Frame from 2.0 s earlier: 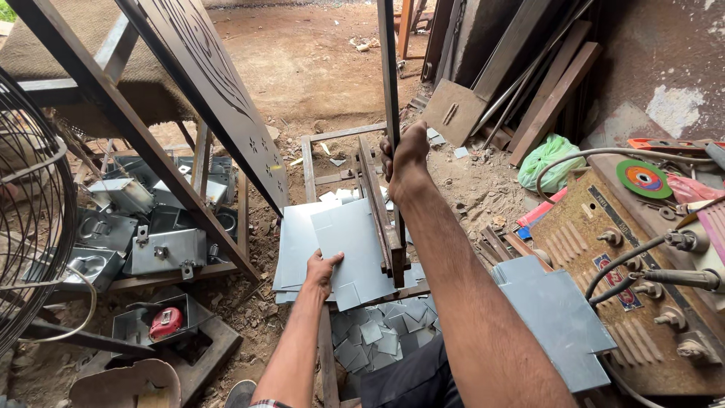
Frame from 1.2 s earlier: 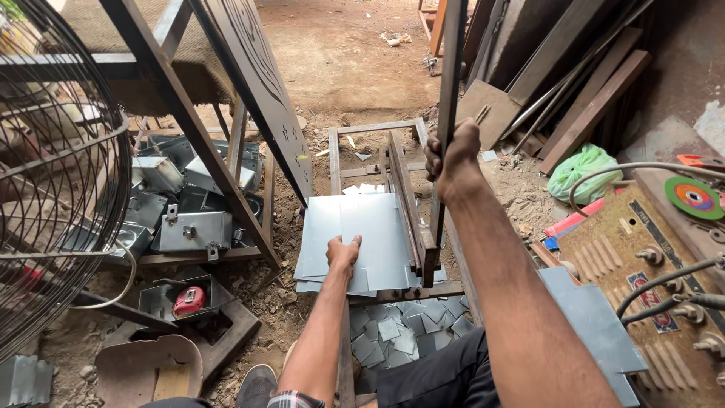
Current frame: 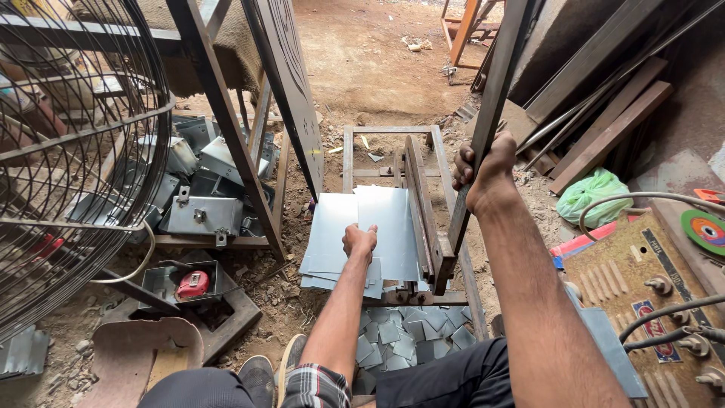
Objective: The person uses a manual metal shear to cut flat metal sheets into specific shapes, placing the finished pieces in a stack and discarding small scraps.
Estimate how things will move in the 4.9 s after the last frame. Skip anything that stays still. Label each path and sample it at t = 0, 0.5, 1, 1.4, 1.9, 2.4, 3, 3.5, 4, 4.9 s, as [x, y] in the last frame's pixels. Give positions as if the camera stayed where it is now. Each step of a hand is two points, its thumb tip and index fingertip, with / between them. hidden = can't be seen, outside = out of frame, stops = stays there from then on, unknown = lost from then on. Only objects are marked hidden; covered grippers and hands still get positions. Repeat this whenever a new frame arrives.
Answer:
notched metal sheet: [385, 233] [386, 234] [386, 233] [389, 234] [383, 232] [385, 234] [386, 232] [382, 236] [392, 235] [404, 238]
long steel shear lever: [487, 119] [486, 121] [484, 123] [483, 123] [481, 122] [481, 122] [483, 122] outside [542, 160] [481, 122]
left hand: [376, 228]/[365, 232] [377, 229]/[365, 231] [377, 229]/[367, 233] [378, 229]/[369, 234] [372, 240]/[369, 233] [373, 239]/[370, 235] [373, 238]/[368, 234] [372, 237]/[360, 234] [375, 247]/[371, 246] [397, 247]/[389, 247]
right hand: [499, 133]/[479, 151] [494, 137]/[480, 148] [490, 137]/[479, 150] [489, 138]/[480, 149] [486, 137]/[474, 148] [487, 135]/[474, 151] [494, 133]/[476, 150] [519, 358]/[493, 387] [519, 175]/[507, 197] [484, 134]/[468, 150]

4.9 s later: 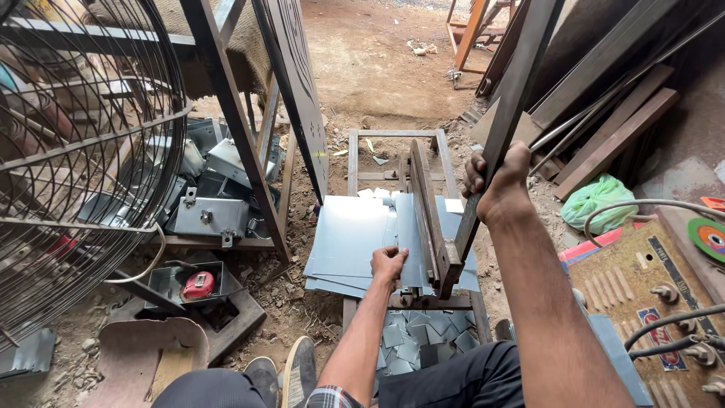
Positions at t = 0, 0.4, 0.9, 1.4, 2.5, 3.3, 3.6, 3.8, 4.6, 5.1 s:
notched metal sheet: [415, 240] [415, 237] [435, 237] [443, 232] [429, 239] [397, 266] [385, 259] [382, 242] [377, 218] [378, 217]
long steel shear lever: [502, 130] [501, 125] [517, 397] [525, 387] [492, 118] [498, 121] stops
left hand: [407, 250]/[399, 249] [406, 247]/[398, 247] [410, 249]/[393, 255] [412, 253]/[398, 256] [413, 266]/[410, 274] [362, 272]/[360, 268] [355, 268]/[341, 256] [353, 253]/[338, 242] [352, 226]/[337, 221] [352, 227]/[336, 221]
right hand: [505, 142]/[489, 158] [505, 137]/[489, 156] [536, 283]/[514, 318] [531, 343]/[495, 361] [506, 133]/[486, 146] [504, 136]/[491, 146] [504, 136]/[492, 145] [508, 133]/[492, 146] [504, 135]/[489, 148] [512, 129]/[493, 154]

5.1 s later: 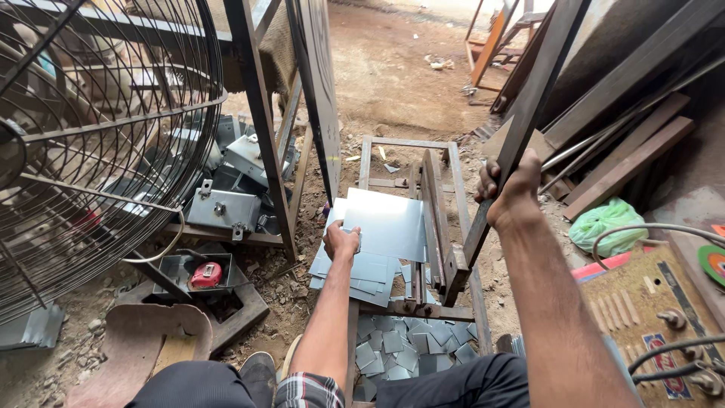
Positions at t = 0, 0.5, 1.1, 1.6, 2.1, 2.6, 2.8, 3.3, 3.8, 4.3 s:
notched metal sheet: [385, 224] [386, 231] [401, 235] [410, 246] [450, 235] [453, 238] stops
long steel shear lever: [517, 136] outside [520, 126] [526, 130] [525, 128] [524, 129] [524, 130] [517, 133] [523, 133] [549, 390]
left hand: [359, 232]/[344, 225] [358, 231]/[348, 229] [374, 255]/[368, 255] [376, 255]/[368, 253] [413, 236]/[407, 236] [415, 240]/[408, 241] [414, 238]/[408, 239] stops
right hand: [524, 145]/[504, 167] [537, 366]/[507, 394] [520, 148]/[499, 161] [529, 148]/[506, 162] [528, 149]/[507, 164] [528, 145]/[507, 164] [527, 146]/[506, 168] [523, 145]/[503, 167] [526, 147]/[508, 169] [503, 310]/[499, 313]

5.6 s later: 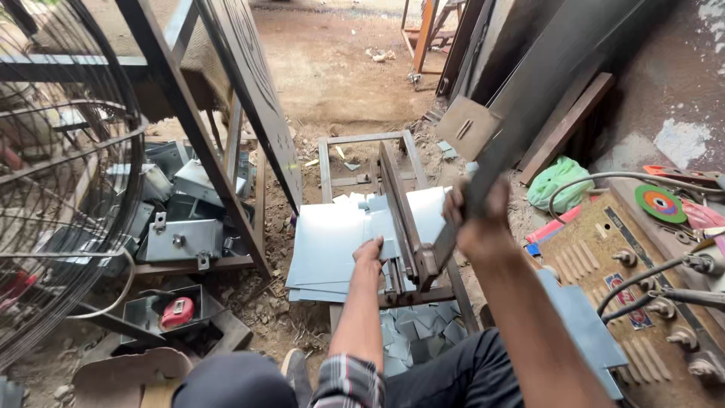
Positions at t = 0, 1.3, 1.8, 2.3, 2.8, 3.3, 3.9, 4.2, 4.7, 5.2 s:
notched metal sheet: [416, 224] [364, 301] [393, 321] [389, 336] [371, 338] [359, 337] [374, 321] [372, 329] [375, 309] [372, 321]
long steel shear lever: [498, 153] [459, 168] stops
left hand: [383, 233]/[376, 236] [352, 275]/[352, 271] [373, 306]/[372, 307] [364, 327]/[358, 326] [352, 337]/[343, 334] [354, 335]/[334, 333] [361, 325]/[353, 317] [355, 326]/[345, 328] [374, 313]/[362, 302] [359, 331]/[344, 325]
right hand: [488, 162]/[467, 191] [419, 325]/[422, 310] [423, 328]/[434, 315] [401, 339]/[402, 327] [389, 353]/[381, 345] [378, 342]/[378, 337] [390, 317]/[396, 313] [394, 340]/[391, 330] [381, 314]/[385, 306] [394, 329]/[389, 328]

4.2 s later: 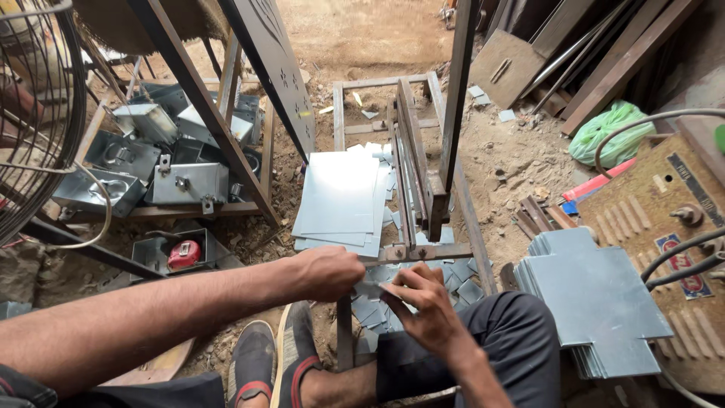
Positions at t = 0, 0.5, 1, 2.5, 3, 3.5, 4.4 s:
notched metal sheet: [362, 288] [366, 267] [365, 280] [307, 279] [320, 278] [354, 272] [339, 287]
left hand: [347, 284]/[336, 287] [364, 271]/[352, 259] [351, 290]/[336, 283] [301, 239]/[279, 214] [311, 253]/[287, 255] [327, 275]/[357, 208] [340, 297]/[353, 295]
right hand: [385, 301]/[382, 290] [373, 272]/[378, 264] [387, 290]/[383, 288] [397, 290]/[400, 281] [381, 301]/[381, 303] [391, 290]/[394, 286] [389, 307]/[382, 313]

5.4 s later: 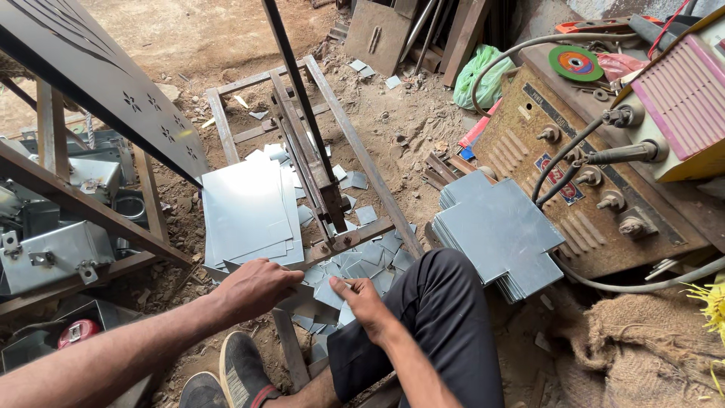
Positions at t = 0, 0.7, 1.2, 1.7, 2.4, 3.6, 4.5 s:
left hand: [295, 290]/[289, 289] [290, 295]/[283, 292] [286, 294]/[278, 292] [274, 299]/[273, 294] [271, 311]/[278, 286] [291, 301]/[278, 298] [291, 303]/[281, 302]
right hand: [330, 283]/[323, 298] [323, 281]/[330, 299] [318, 285]/[313, 299] [316, 288]/[314, 293] [305, 296]/[315, 290] [322, 287]/[319, 290] [317, 290]/[318, 286]

